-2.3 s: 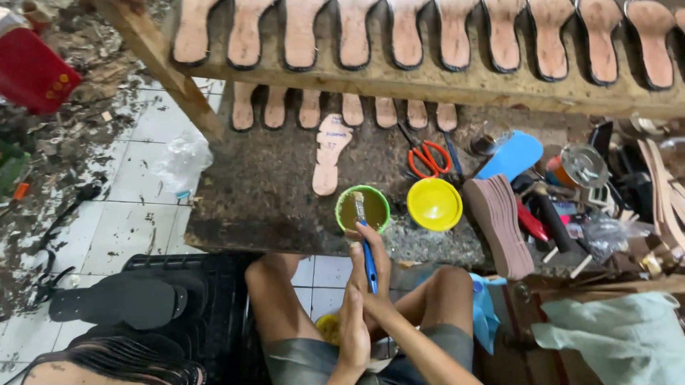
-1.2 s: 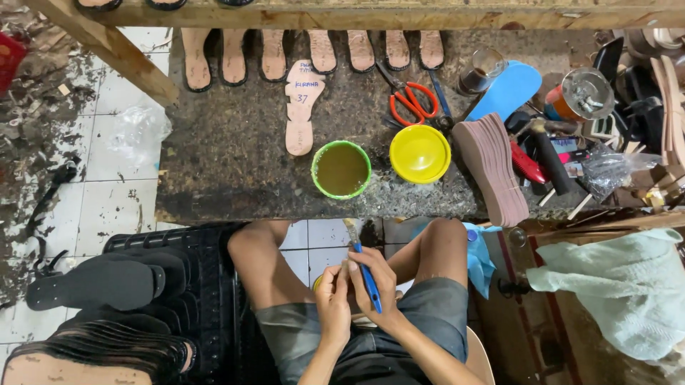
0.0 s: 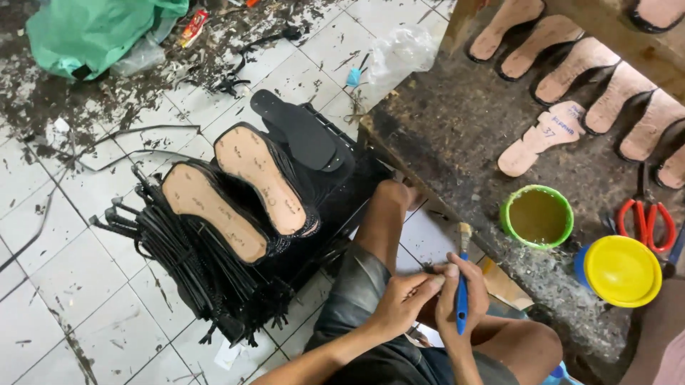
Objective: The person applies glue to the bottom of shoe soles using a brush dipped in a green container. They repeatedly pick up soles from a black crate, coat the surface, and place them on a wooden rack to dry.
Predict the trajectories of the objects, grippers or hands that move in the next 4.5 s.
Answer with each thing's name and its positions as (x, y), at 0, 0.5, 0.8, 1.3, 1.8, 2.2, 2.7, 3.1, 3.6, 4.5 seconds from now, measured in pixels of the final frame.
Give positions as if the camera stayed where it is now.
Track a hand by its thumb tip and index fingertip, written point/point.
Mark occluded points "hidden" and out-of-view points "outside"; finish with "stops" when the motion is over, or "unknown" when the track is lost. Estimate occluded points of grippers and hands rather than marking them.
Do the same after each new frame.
blue-handled glue brush: (462, 280) (481, 272) (522, 295) (433, 248) (297, 197) (292, 194) (330, 204) (482, 208) (509, 179) (613, 253)
stack of tan black-edged soles: (214, 214) (214, 214) (214, 214) (214, 214) (209, 216) (212, 212) (232, 213) (404, 147) (466, 106) (491, 116)
stack of tan black-edged soles: (268, 181) (268, 181) (268, 181) (268, 181) (269, 182) (263, 185) (284, 191) (458, 167) (500, 139) (541, 148)
tan sole with black edging: (261, 179) (261, 179) (261, 179) (261, 179) (259, 180) (258, 182) (286, 187) (461, 165) (497, 140) (451, 208)
left hand: (438, 280)/(433, 291) (454, 299)/(454, 283) (504, 317)/(516, 284) (406, 287)/(418, 270) (223, 246)/(195, 237) (220, 217)/(204, 224) (259, 222)/(222, 216) (424, 172)/(392, 144) (470, 131)/(445, 101) (513, 256)/(504, 230)
right hand: (453, 270)/(451, 256) (472, 263)/(470, 247) (517, 285)/(521, 269) (415, 250)/(421, 231) (264, 210)/(287, 180) (260, 215)/(282, 181) (300, 226)/(319, 192) (439, 202)/(475, 194) (479, 169)/(512, 167) (593, 238)/(595, 235)

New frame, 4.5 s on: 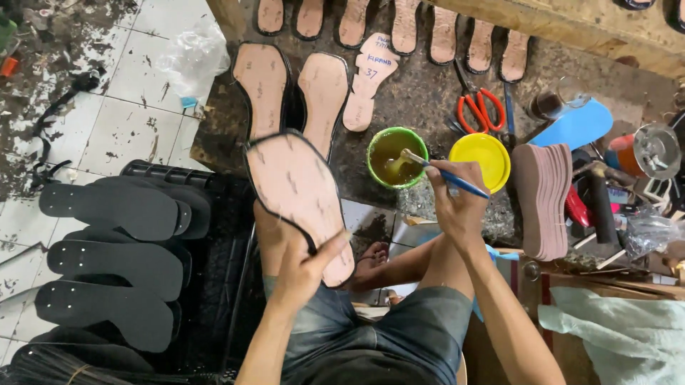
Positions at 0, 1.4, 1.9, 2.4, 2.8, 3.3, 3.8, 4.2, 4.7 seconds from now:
blue-handled glue brush: (443, 174) (436, 317) (443, 283) (417, 311) (403, 353) (397, 335) (402, 352) (413, 327) (435, 304)
tan sole with black edging: (303, 206) (363, 292) (364, 302) (352, 273) (349, 253) (361, 260) (343, 245) (352, 245) (344, 286)
left hand: (359, 237)/(344, 211) (351, 305)/(371, 283) (351, 310)/(368, 282) (344, 279)/(361, 251) (340, 261)/(359, 231) (342, 251)/(378, 237) (327, 240)/(350, 219) (337, 248)/(356, 213) (321, 293)/(330, 264)
right hand: (423, 169)/(425, 165) (418, 297)/(416, 291) (418, 288)/(415, 281) (397, 309)/(390, 303) (382, 346)/(376, 334) (392, 322)/(393, 314) (389, 347)/(378, 328) (391, 330)/(381, 318) (427, 295)/(424, 282)

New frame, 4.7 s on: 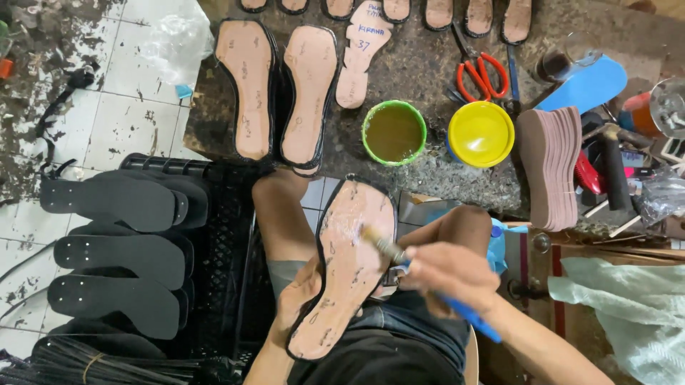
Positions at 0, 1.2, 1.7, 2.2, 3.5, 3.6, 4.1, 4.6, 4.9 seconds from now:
blue-handled glue brush: (430, 281) (440, 158) (466, 197) (436, 251) (415, 282) (395, 326) (435, 268) (489, 205) (516, 169)
tan sole with black edging: (345, 267) (338, 241) (337, 243) (336, 261) (352, 229) (352, 231) (367, 241) (374, 249) (408, 235)
left hand: (318, 275)/(327, 246) (327, 234)/(342, 214) (322, 241)/(345, 227) (314, 261)/(341, 236) (333, 228)/(357, 196) (333, 230)/(357, 198) (347, 237)/(373, 203) (351, 252)/(369, 223) (359, 287)/(356, 232)
right hand: (422, 272)/(418, 259) (419, 153)/(422, 144) (451, 200)/(445, 198) (410, 254)/(407, 246) (388, 289)/(379, 277) (384, 304)/(374, 293) (404, 269)/(404, 249) (463, 225)/(472, 179) (472, 195)/(499, 140)

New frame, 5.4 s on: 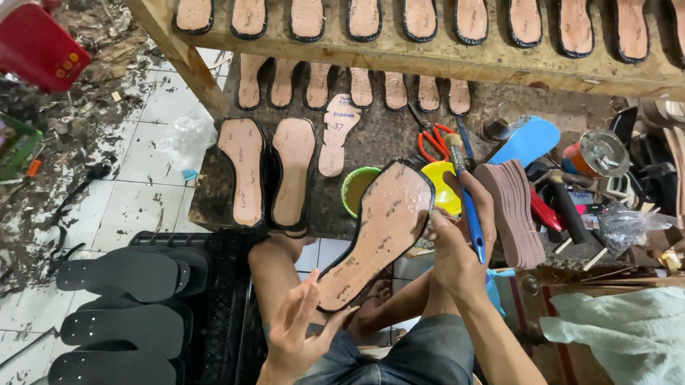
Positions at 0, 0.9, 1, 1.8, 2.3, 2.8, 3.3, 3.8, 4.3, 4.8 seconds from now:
blue-handled glue brush: (467, 200) outside outside (389, 60) (391, 205) (412, 210) (424, 231) (402, 269) (400, 279) (369, 335)
tan sole with black edging: (379, 233) outside outside hidden hidden hidden hidden hidden hidden hidden
tan sole with black edging: (291, 170) (291, 170) (291, 170) (291, 170) (287, 158) (315, 279) (335, 302) (353, 315) (351, 314) (333, 288)
left hand: (346, 313)/(314, 283) outside outside outside (307, 181)/(291, 163) (323, 289)/(334, 272) (327, 297)/(341, 282) (339, 311)/(352, 290) (336, 315)/(352, 291) (318, 284)/(329, 260)
right hand: (438, 214)/(460, 175) outside outside (368, 60)/(375, 24) (379, 206)/(379, 198) (398, 210)/(397, 211) (421, 228)/(415, 233) (387, 269)/(389, 265) (380, 281)/(378, 276) (357, 325)/(350, 322)

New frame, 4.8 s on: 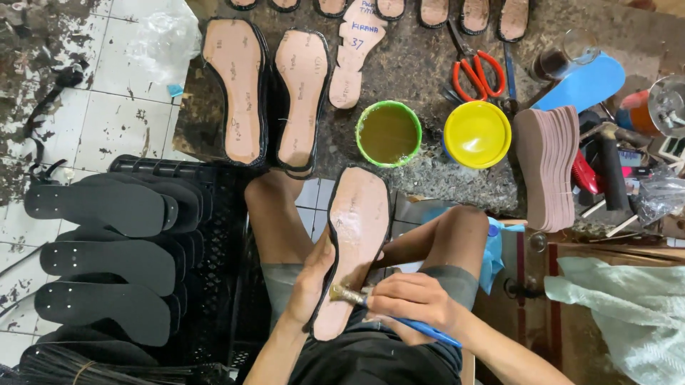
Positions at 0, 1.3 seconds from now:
blue-handled glue brush: (396, 317) (448, 228)
tan sole with black edging: (350, 251) (364, 255)
right hand: (382, 304)/(372, 298) (420, 225)/(419, 214)

